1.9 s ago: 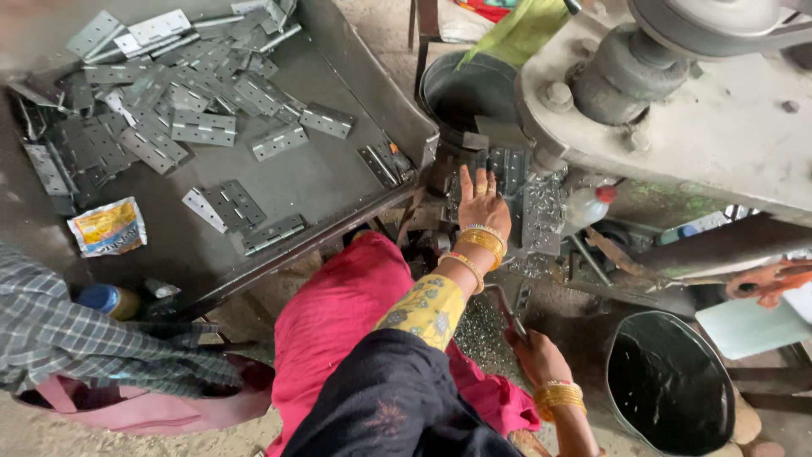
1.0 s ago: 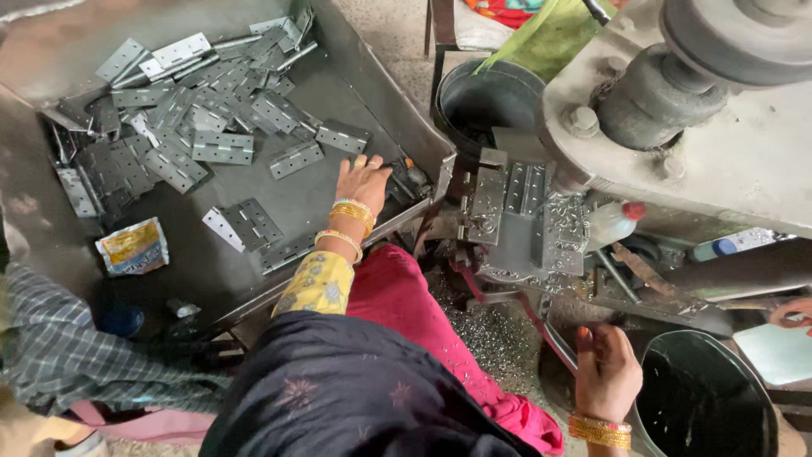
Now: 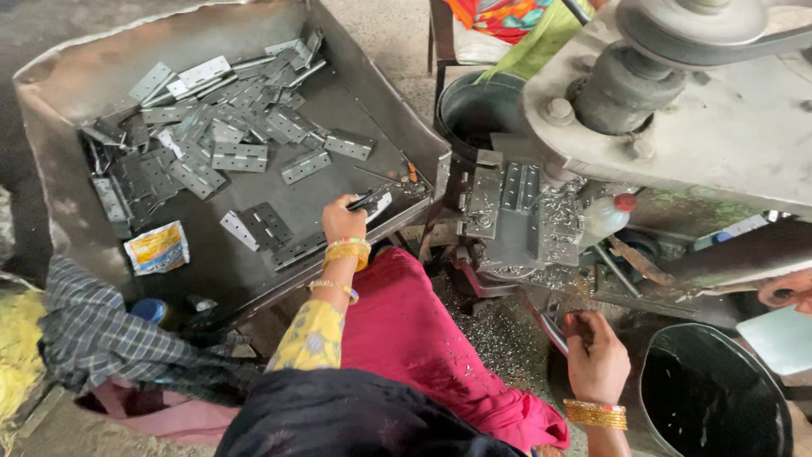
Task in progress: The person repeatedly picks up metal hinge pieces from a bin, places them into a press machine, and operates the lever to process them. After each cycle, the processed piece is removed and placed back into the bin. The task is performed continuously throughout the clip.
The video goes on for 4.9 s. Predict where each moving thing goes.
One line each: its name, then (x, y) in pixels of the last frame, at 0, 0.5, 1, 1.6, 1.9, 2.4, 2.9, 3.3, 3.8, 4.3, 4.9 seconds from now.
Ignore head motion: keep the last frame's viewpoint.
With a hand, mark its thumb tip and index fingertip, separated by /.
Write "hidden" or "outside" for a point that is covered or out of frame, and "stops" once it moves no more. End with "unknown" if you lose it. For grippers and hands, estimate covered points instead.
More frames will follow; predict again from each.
bent metal lever handle: (551, 330) (537, 323) (532, 331) (534, 326) (529, 336) (532, 331) (541, 331) (541, 330) (535, 309) (520, 331) (530, 328)
steel hinge: (372, 203) (506, 221) (512, 208) (514, 195) (514, 189) (510, 187) (509, 229) (509, 218) (502, 216) (500, 215) (509, 204)
left hand: (362, 206)/(360, 192) (510, 266)/(505, 245) (506, 244)/(502, 231) (506, 238)/(501, 227) (504, 231)/(500, 228) (502, 236)/(502, 214) (501, 259)/(500, 236) (528, 246)/(525, 239) (507, 253)/(499, 249) (506, 251)/(500, 240) (502, 245)/(496, 239)
right hand: (571, 324)/(577, 319) (547, 335)/(560, 319) (524, 346)/(532, 353) (529, 349)/(536, 352) (524, 350)/(535, 357) (529, 353)/(539, 355) (562, 328)/(569, 320) (556, 333)/(566, 318) (540, 327)/(555, 314) (524, 350)/(534, 355) (526, 349)/(536, 355)

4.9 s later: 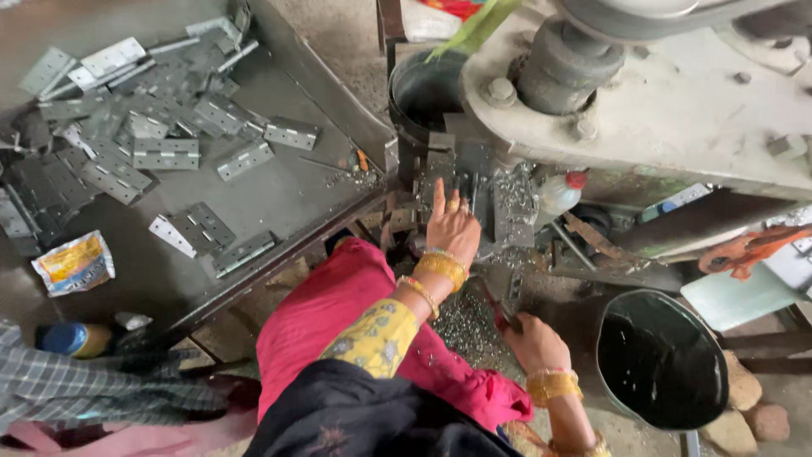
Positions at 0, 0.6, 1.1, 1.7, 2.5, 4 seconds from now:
bent metal lever handle: (500, 315) (496, 329) (493, 319) (508, 306) (510, 305) (517, 327)
steel hinge: (469, 193) (475, 176) (481, 163) (478, 171) stops
steel hinge: (202, 228) (202, 228) (202, 228) (199, 242) (248, 238) (511, 199)
left hand: (464, 235)/(459, 230) (468, 215)/(464, 202) (477, 213)/(472, 204) (211, 232)/(183, 212) (229, 241)/(236, 219) (488, 228)/(478, 216)
right hand: (497, 337)/(508, 341) (488, 337)/(498, 340) (489, 340)/(497, 341) (530, 297)/(539, 297) (528, 302)/(534, 301) (516, 337)/(524, 335)

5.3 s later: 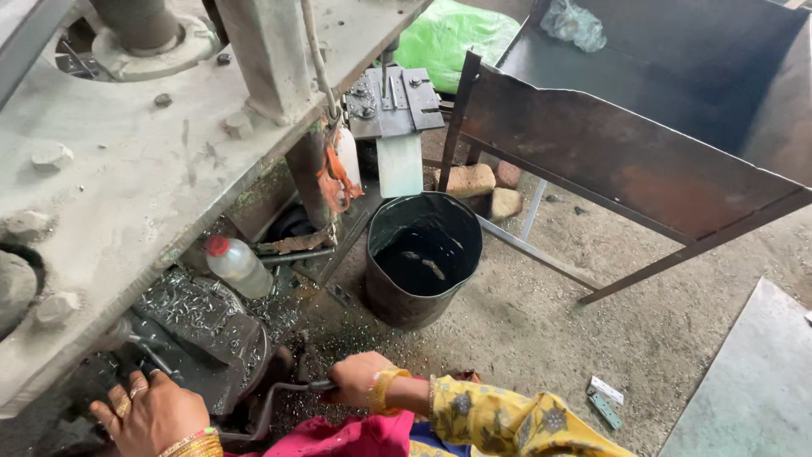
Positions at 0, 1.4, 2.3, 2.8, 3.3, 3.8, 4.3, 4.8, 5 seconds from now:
bent metal lever handle: (311, 386) (352, 381) (307, 394) (332, 383) (339, 376) (345, 393) (354, 390) (329, 388) (321, 393)
steel hinge: (142, 368) (138, 374) (157, 402) (164, 408) (145, 389) (130, 398) (136, 378) (116, 391) (116, 391)
left hand: (165, 390)/(154, 386) (187, 373)/(177, 362) (206, 384)/(201, 380) (213, 405)/(214, 401) (200, 391)/(202, 386) (177, 400)/(164, 391) (185, 384)/(185, 374) outside outside
right hand: (322, 406)/(348, 393) (357, 392)/(372, 380) (319, 400)/(309, 372) (351, 390)/(348, 365) (353, 393)/(363, 379) (343, 412)/(362, 392) (357, 405)/(369, 389) (330, 368)/(327, 350) (327, 378)/(324, 357)

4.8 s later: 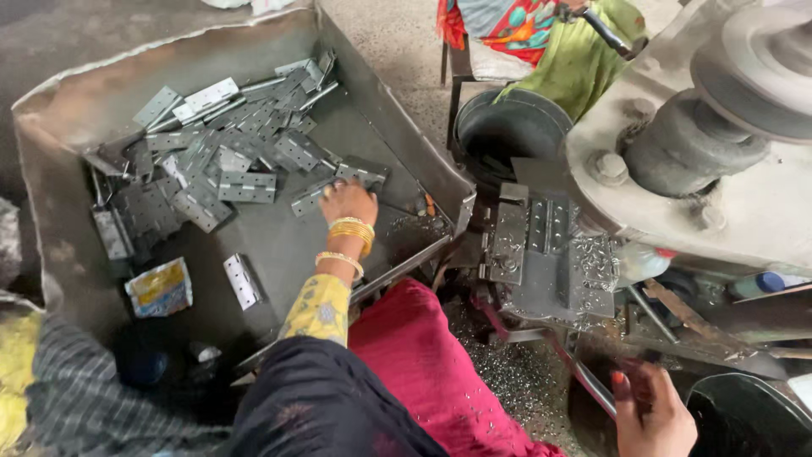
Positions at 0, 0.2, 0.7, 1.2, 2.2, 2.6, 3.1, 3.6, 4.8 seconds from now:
bent metal lever handle: (590, 383) (579, 376) (576, 363) (581, 378) (555, 376) (556, 378) (553, 390) (563, 378) (559, 386)
steel hinge: (363, 174) (364, 186) (384, 214) (513, 261) (548, 250) (548, 238) (547, 229) (559, 218) (556, 265)
left hand: (376, 196)/(353, 183) (369, 190)/(339, 168) (369, 212)/(362, 196) (486, 281)/(493, 270) (535, 276)/(528, 261) (534, 263)/(526, 250) (536, 253)/(532, 236) (540, 257)/(535, 240) (539, 282)/(534, 270)
right hand: (615, 380)/(628, 370) (600, 379)/(615, 367) (594, 374)/(612, 365) (601, 386)/(610, 375) (552, 396)/(559, 397) (551, 396)/(561, 402) (548, 398)/(560, 410) (560, 396)/(576, 397) (558, 392)/(571, 397)

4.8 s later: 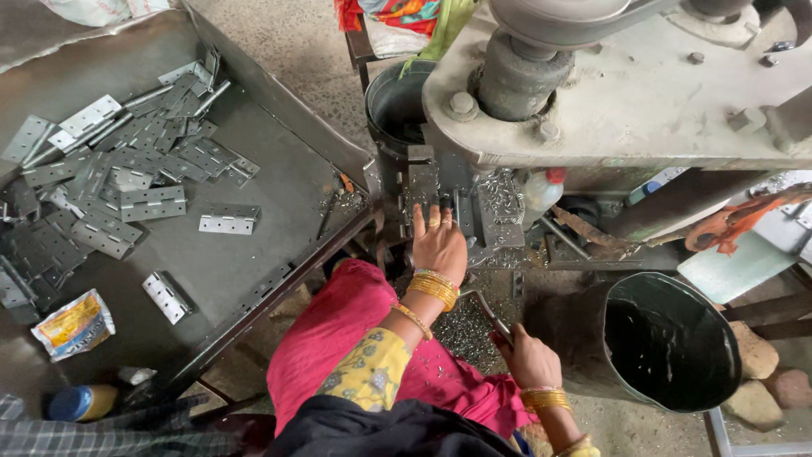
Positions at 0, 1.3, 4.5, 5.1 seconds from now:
bent metal lever handle: (497, 325) (496, 329) (518, 280) (513, 319)
steel hinge: (454, 211) (450, 183) (458, 172) (458, 172)
steel hinge: hidden hidden (204, 238) (452, 214)
left hand: (456, 233)/(451, 225) (452, 215)/(447, 203) (188, 235)/(190, 234) (456, 238)/(453, 217)
right hand: (496, 330)/(510, 332) (490, 336)/(499, 337) (528, 274)/(533, 266) (524, 337)/(531, 324)

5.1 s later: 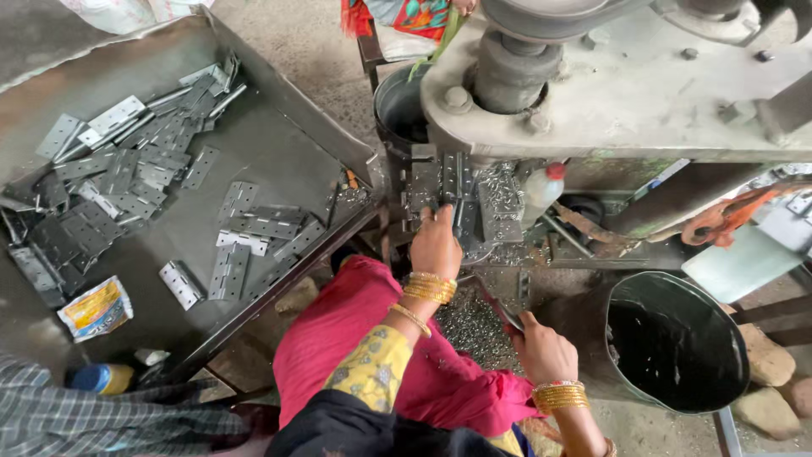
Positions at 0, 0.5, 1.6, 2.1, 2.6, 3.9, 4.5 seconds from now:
steel hinge: (444, 209) (447, 204) (450, 178) (450, 169) (457, 246) (449, 210) (447, 197)
left hand: (448, 233)/(445, 212) (451, 228)/(445, 219) (448, 219)/(446, 217) (451, 227)/(451, 206) (452, 263)/(451, 252) (450, 235)/(446, 225) (446, 224)/(446, 221)
right hand: (515, 332)/(523, 320) (494, 332)/(509, 333) (500, 334)/(516, 337) (497, 331)/(508, 333) (509, 329)/(520, 318) (492, 336)/(505, 334) (495, 336)/(509, 336)

